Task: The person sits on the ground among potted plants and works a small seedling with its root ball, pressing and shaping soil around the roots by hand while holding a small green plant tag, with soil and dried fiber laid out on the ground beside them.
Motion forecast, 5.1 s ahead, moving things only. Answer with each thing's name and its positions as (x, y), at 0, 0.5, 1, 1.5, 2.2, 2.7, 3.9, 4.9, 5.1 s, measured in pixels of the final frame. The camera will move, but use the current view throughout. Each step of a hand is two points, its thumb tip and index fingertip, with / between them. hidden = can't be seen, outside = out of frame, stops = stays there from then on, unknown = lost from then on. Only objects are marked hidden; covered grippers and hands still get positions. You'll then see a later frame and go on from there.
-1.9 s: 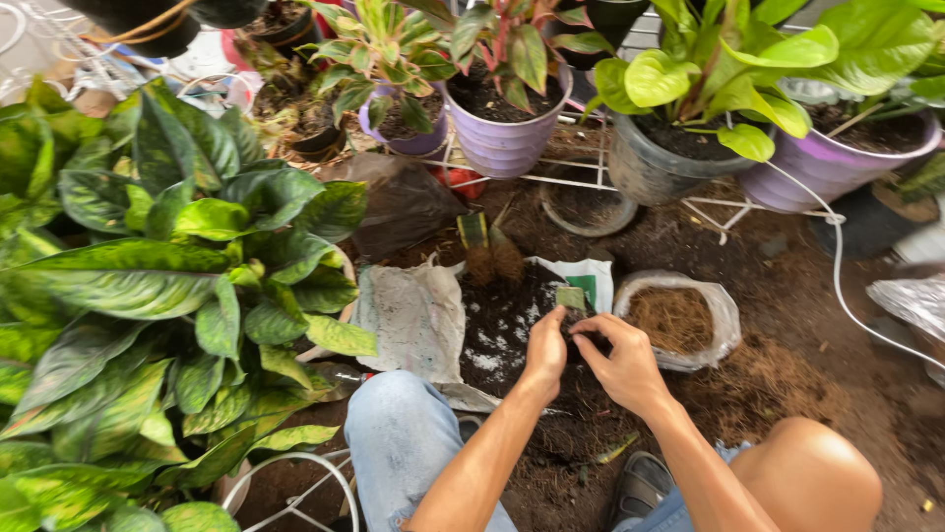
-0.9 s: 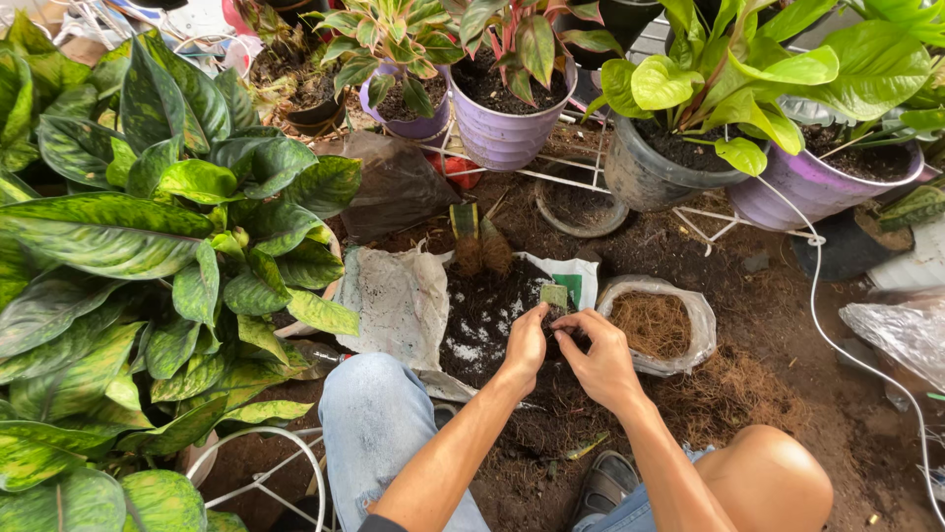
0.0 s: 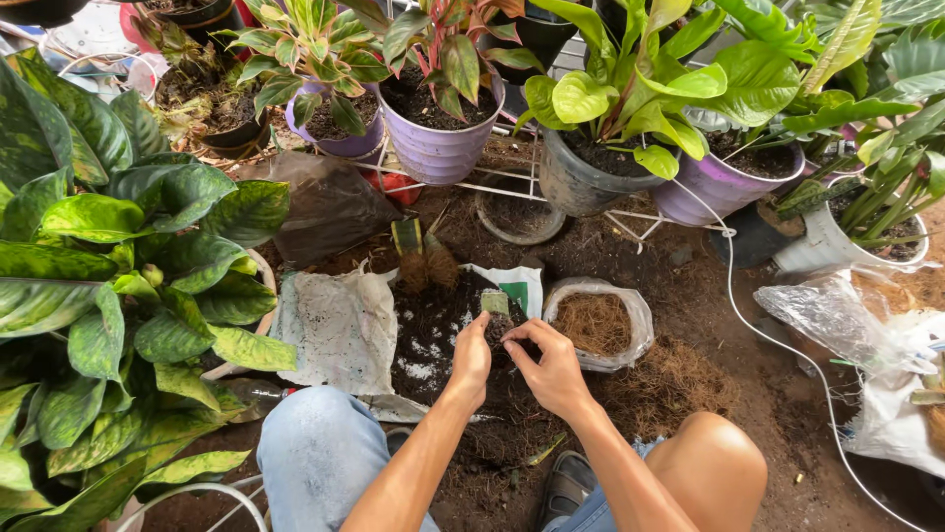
green leaf cutting with soil root ball: (496, 318) (500, 316) (498, 318) (516, 328) (513, 325) (510, 323) (506, 325) (518, 332) (523, 334)
left hand: (481, 316)/(489, 314) (487, 311)/(512, 325) (478, 295)/(497, 331) (496, 305)/(503, 349) (491, 304)/(508, 345) (487, 301)/(507, 341) (487, 303)/(509, 334) (500, 307)/(513, 348) (503, 310)/(518, 349)
right hand: (509, 346)/(509, 337) (505, 346)/(508, 334) (521, 332)/(520, 317) (520, 335)/(503, 327) (520, 345)/(512, 325) (515, 346)/(509, 318) (505, 346)/(506, 312) (524, 336)/(508, 324) (521, 340)/(503, 334)

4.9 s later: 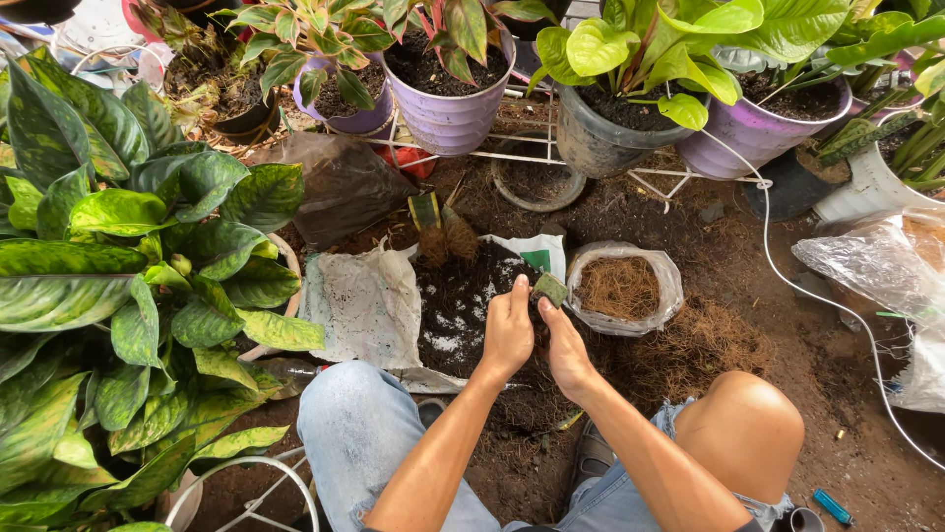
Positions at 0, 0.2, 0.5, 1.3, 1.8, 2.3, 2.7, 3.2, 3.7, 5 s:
green leaf cutting with soil root ball: (542, 301) (547, 303) (547, 301) (547, 304) (544, 302) (543, 302) (531, 297) (526, 295) (522, 295) (536, 294)
left hand: (522, 277)/(537, 318) (525, 280)/(542, 319) (523, 279)/(540, 322) (516, 283)/(547, 318) (511, 280)/(547, 309) (512, 282)/(545, 309) (499, 275)/(533, 310) (488, 273)/(525, 285) (493, 270)/(532, 292) (507, 276)/(546, 299)
right hand: (548, 305)/(531, 294) (545, 309)/(526, 305) (546, 301)/(523, 302) (536, 313)/(522, 304) (534, 317)/(521, 305) (537, 321)/(524, 308) (528, 327)/(520, 301) (518, 324)/(523, 296) (515, 330)/(526, 309) (531, 311)/(527, 283)

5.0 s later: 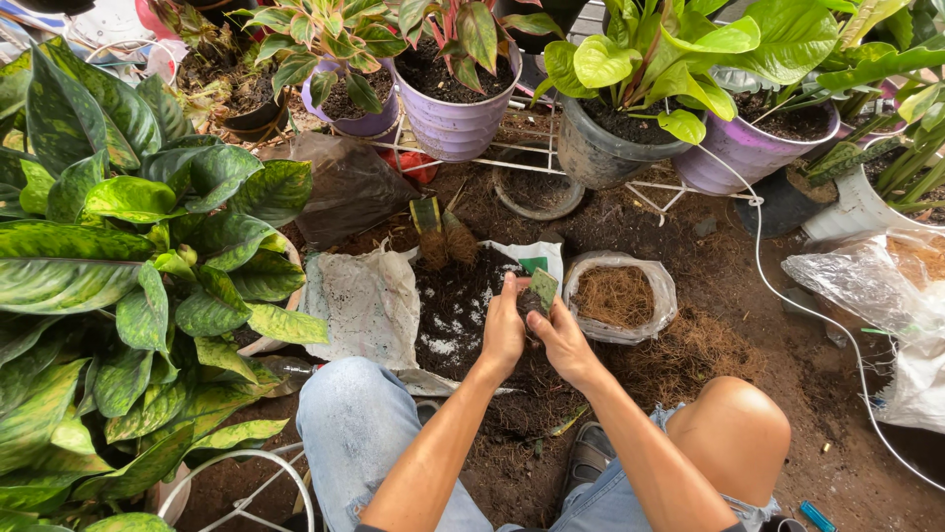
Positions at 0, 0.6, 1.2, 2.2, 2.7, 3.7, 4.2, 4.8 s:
green leaf cutting with soil root ball: (534, 297) (548, 304) (563, 303) (574, 308) (573, 309) (564, 312) (575, 309) (573, 302)
left hand: (507, 278)/(545, 302) (514, 289)/(553, 307) (515, 293)/(511, 270) (493, 282)/(519, 284) (497, 281)/(523, 291) stops
right hand: (530, 313)/(526, 286) (534, 302)/(547, 273) (540, 297)/(527, 286) (570, 285)/(560, 311) (559, 299)/(538, 298) (552, 305)/(527, 295) (558, 305)/(544, 287) (557, 297)/(550, 273)

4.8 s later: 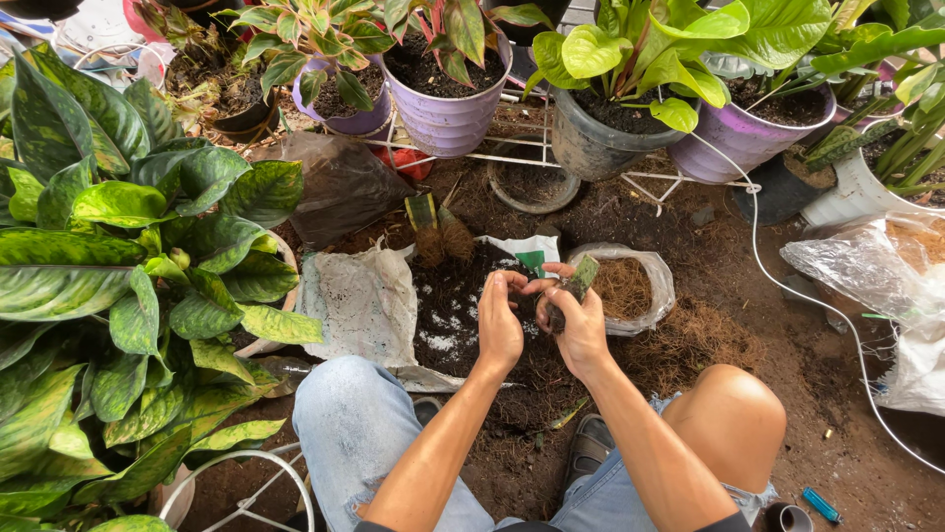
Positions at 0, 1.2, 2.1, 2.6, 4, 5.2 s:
green leaf cutting with soil root ball: (569, 296) (569, 292) (570, 292) (566, 292) (541, 285) (562, 294)
right hand: (552, 291)/(546, 267) (553, 299)/(560, 280) (551, 299)/(550, 277) (548, 301)/(547, 280) (521, 303)/(532, 284) (549, 289)/(532, 261)

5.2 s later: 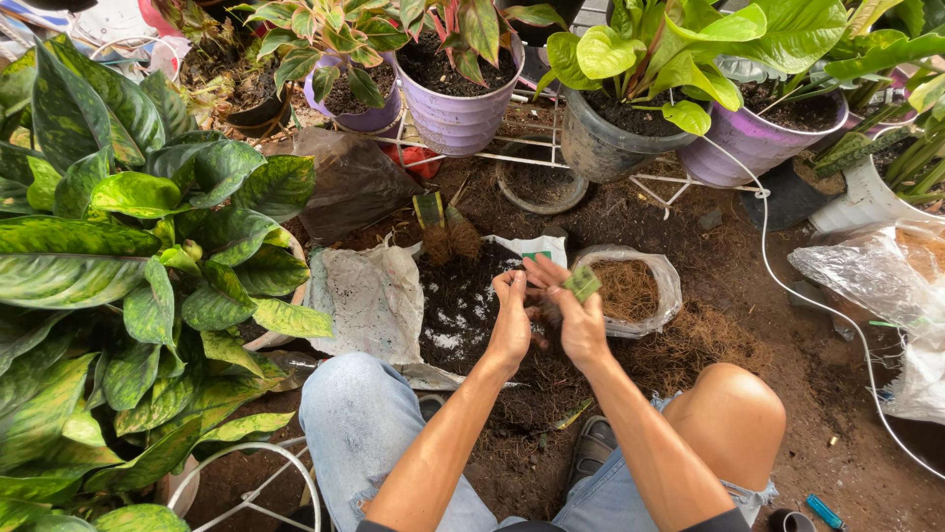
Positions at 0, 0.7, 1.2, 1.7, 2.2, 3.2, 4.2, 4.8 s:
green leaf cutting with soil root ball: (570, 294) (579, 291) (572, 295) (539, 281) (531, 287) (570, 297) stops
left hand: (514, 274)/(525, 278) (507, 275)/(529, 281) (510, 276)/(534, 285) (502, 274)/(524, 282) (503, 275)/(533, 282) (556, 294)/(558, 295) (543, 286)/(548, 288) (536, 284)/(531, 284)
right hand: (557, 288)/(541, 260) (559, 275)/(548, 281) (551, 282)/(541, 285) (530, 294)/(529, 274) (521, 304)/(518, 282) (570, 280)/(561, 268) (570, 279)/(558, 270) (562, 279)/(554, 269)

